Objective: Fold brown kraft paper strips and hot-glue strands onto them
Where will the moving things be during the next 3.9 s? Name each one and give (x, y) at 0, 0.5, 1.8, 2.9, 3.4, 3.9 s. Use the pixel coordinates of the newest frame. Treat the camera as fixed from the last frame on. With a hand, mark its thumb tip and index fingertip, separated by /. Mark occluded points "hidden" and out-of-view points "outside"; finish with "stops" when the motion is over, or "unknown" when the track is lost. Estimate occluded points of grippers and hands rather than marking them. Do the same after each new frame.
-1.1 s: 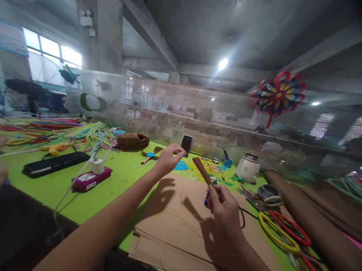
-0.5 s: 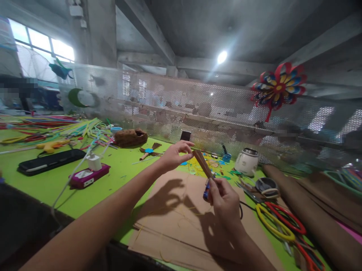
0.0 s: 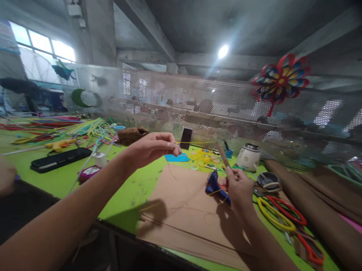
folded brown kraft paper strip: (224, 157) (221, 153) (200, 162) (196, 186) (192, 189) (169, 168)
thin yellow strand: (184, 145) (206, 149) (192, 205) (182, 217) (181, 223) (166, 215)
right hand: (225, 167)/(226, 174) (226, 170)/(225, 173) (203, 185)/(201, 186) (219, 171)/(217, 179) (220, 167)/(219, 175) (190, 192)/(189, 203)

